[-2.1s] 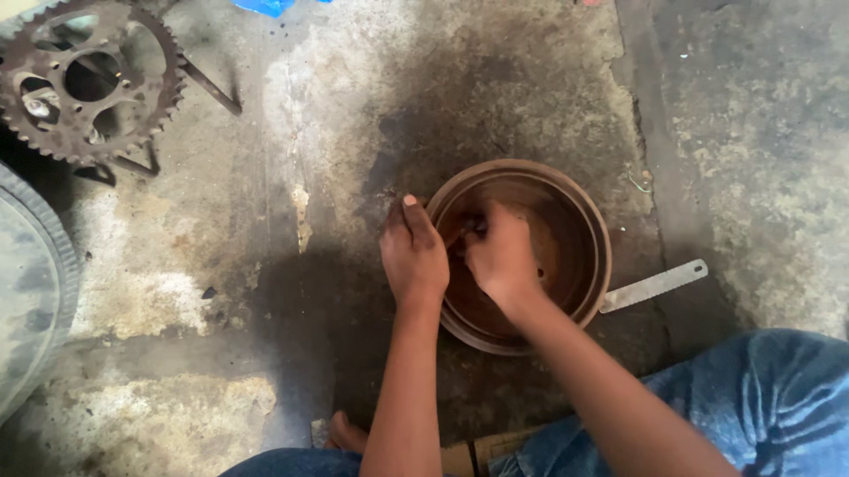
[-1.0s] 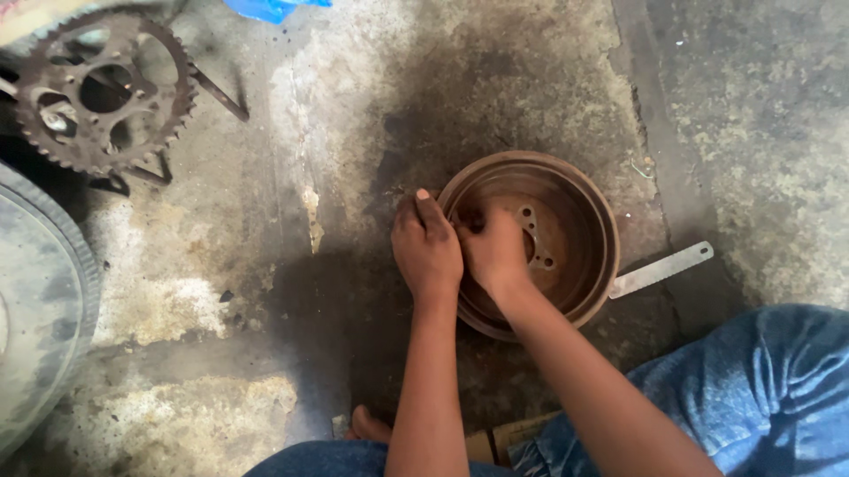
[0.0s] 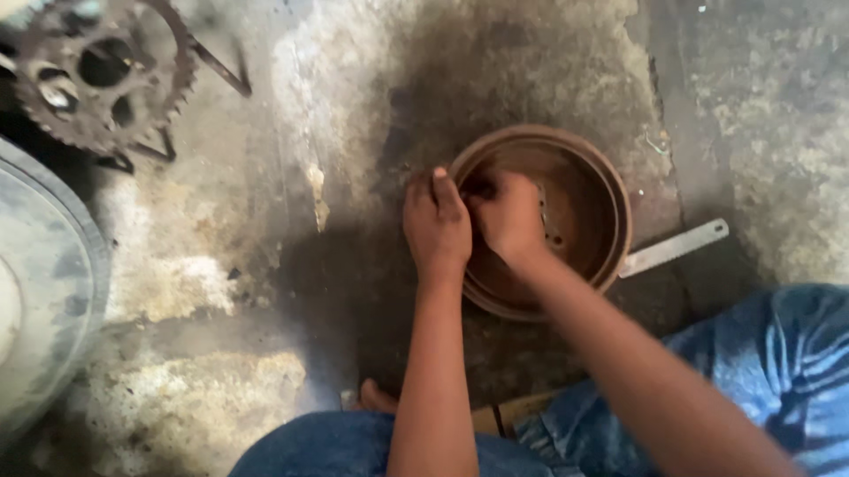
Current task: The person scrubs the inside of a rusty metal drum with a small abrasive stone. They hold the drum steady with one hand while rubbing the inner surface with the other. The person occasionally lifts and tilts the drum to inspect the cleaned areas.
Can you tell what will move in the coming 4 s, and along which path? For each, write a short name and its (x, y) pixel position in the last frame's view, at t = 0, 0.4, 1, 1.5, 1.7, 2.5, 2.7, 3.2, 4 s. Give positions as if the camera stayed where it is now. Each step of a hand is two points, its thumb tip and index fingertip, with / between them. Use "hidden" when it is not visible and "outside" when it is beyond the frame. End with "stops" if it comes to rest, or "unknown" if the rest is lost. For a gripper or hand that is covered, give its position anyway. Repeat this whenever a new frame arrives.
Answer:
small dark abrasive stone: (480, 189) (533, 255) (485, 187) (485, 205) (485, 211) (485, 238) hidden hidden hidden
right hand: (473, 201)/(472, 185) (554, 273)/(534, 273) (484, 177)/(484, 165) (579, 228)/(580, 223) (574, 250)/(577, 251) (486, 244)/(472, 230) (584, 252)/(563, 247) (576, 258)/(577, 260) (571, 235)/(572, 236)

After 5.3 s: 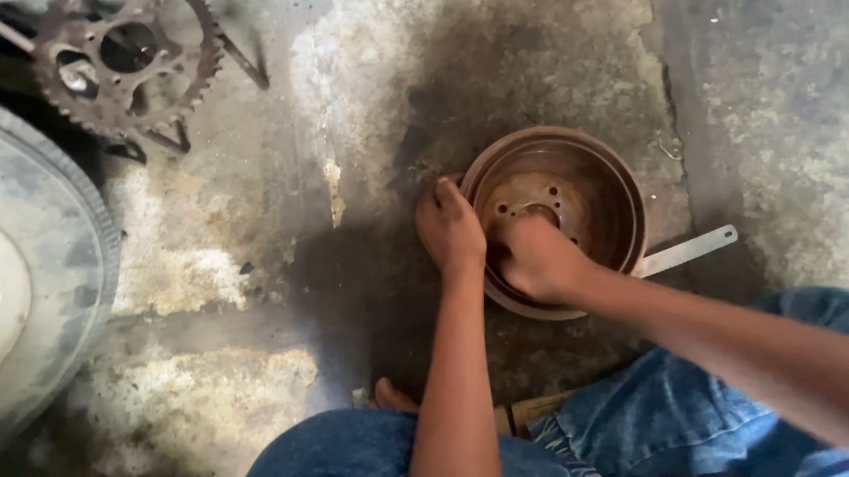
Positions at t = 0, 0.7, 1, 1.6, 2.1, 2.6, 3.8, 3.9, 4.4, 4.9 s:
small dark abrasive stone: (499, 252) (542, 265) (502, 195) (535, 278) (520, 265) (507, 254) (568, 282) (526, 289) (556, 229) (586, 168)
left hand: (445, 178)/(457, 177) (441, 181)/(453, 189) (444, 184)/(450, 183) (444, 178)/(461, 195) (437, 180)/(451, 182) (442, 172)/(461, 177) (447, 171)/(461, 184) (445, 172)/(457, 183) (447, 168)/(451, 172) (466, 175)/(469, 180)
right hand: (515, 257)/(509, 249) (575, 282)/(551, 275) (497, 195)/(490, 177) (554, 286)/(524, 280) (595, 256)/(584, 261) (517, 272)/(493, 256) (584, 307)/(591, 299) (533, 297)/(512, 277) (494, 203)/(486, 187) (600, 220)/(573, 184)

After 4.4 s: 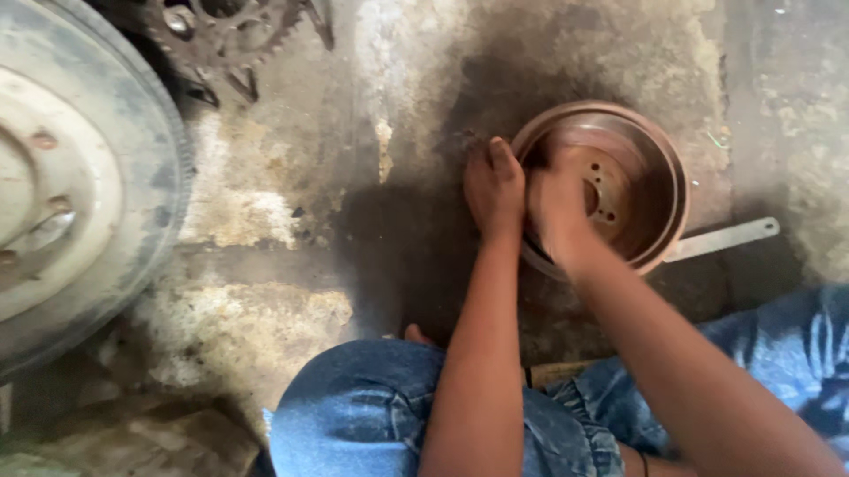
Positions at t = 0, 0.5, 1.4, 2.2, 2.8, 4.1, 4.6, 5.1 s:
small dark abrasive stone: (591, 204) (627, 148) (576, 145) (557, 158) (543, 167) (547, 217) (573, 143) (625, 199)
left hand: (491, 136)/(492, 144) (510, 144)/(510, 152) (508, 138)/(519, 158) (508, 137)/(514, 146) (511, 136)/(514, 142) (508, 135)/(508, 144) (510, 139)/(509, 146) (510, 133)/(505, 140)
right hand: (533, 174)/(526, 159) (636, 199)/(613, 163) (571, 177)/(572, 162) (590, 165)/(599, 149) (538, 186)/(535, 175) (545, 230)/(555, 222) (582, 134)/(583, 120) (659, 204)/(654, 212)

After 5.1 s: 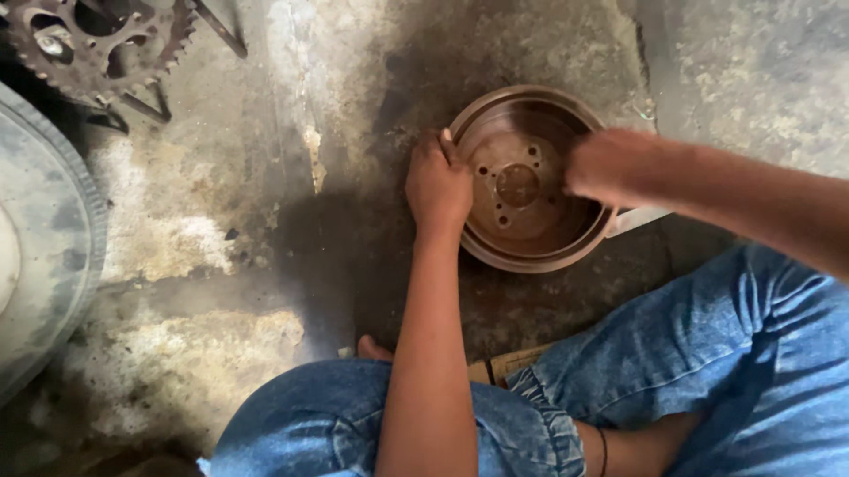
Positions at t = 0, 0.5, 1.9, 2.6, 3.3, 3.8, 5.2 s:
small dark abrasive stone: (568, 186) (522, 118) (546, 142) (508, 135) (495, 228) hidden hidden
left hand: (444, 132)/(443, 139) (452, 135)/(448, 148) (451, 133)/(452, 146) (447, 137)/(449, 148) (444, 142)/(448, 156) (447, 147)/(446, 161) (451, 138)/(451, 151)
right hand: (598, 187)/(596, 195) (541, 155)/(529, 138) (565, 170)/(553, 158) (499, 140)/(496, 129) (508, 242)/(489, 234) (601, 251)/(579, 253) (578, 237)/(568, 239)

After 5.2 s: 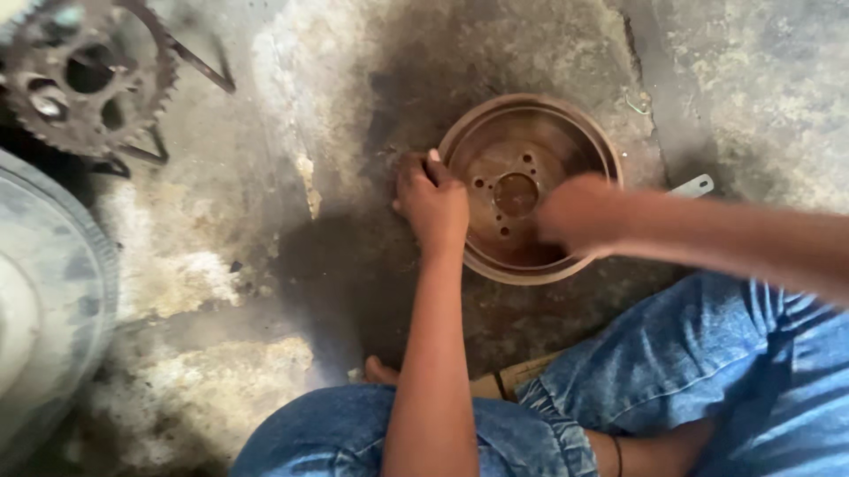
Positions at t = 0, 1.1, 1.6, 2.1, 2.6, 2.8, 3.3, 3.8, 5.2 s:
small dark abrasive stone: hidden (490, 137) (481, 146) (473, 154) (517, 212) (512, 194) (497, 146) (466, 161) (508, 154)
left hand: (430, 151)/(433, 163) (425, 151)/(428, 157) (430, 149)/(427, 154) (425, 147)/(417, 147) (425, 146)/(425, 153) (426, 146)/(423, 150) (426, 149)/(427, 158) (428, 153)/(425, 158) (440, 147)/(435, 160)
right hand: (570, 237)/(561, 239) (518, 167)/(501, 149) (555, 188)/(551, 180) (498, 170)/(483, 157) (527, 227)/(523, 216) (501, 162)/(495, 148) (523, 178)/(501, 152) (493, 179)/(484, 166) (532, 173)/(515, 163)

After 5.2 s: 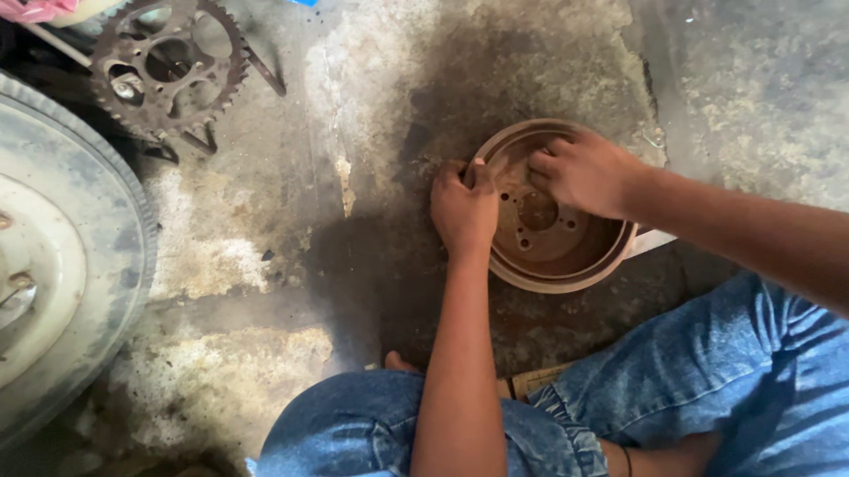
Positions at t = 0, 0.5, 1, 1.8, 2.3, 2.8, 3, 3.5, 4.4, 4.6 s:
small dark abrasive stone: (537, 170) (524, 234) (523, 239) (523, 242) (514, 225) (515, 200) (515, 190) (516, 164) (542, 238) (535, 170)
right hand: (560, 188)/(543, 178) (539, 250)/(529, 250) (539, 247)/(502, 238) (534, 251)/(523, 250) (510, 241)/(495, 227) (563, 177)/(555, 163) (587, 238)/(581, 230) (501, 178)/(493, 166) (541, 235)/(534, 234) (519, 179)/(516, 168)

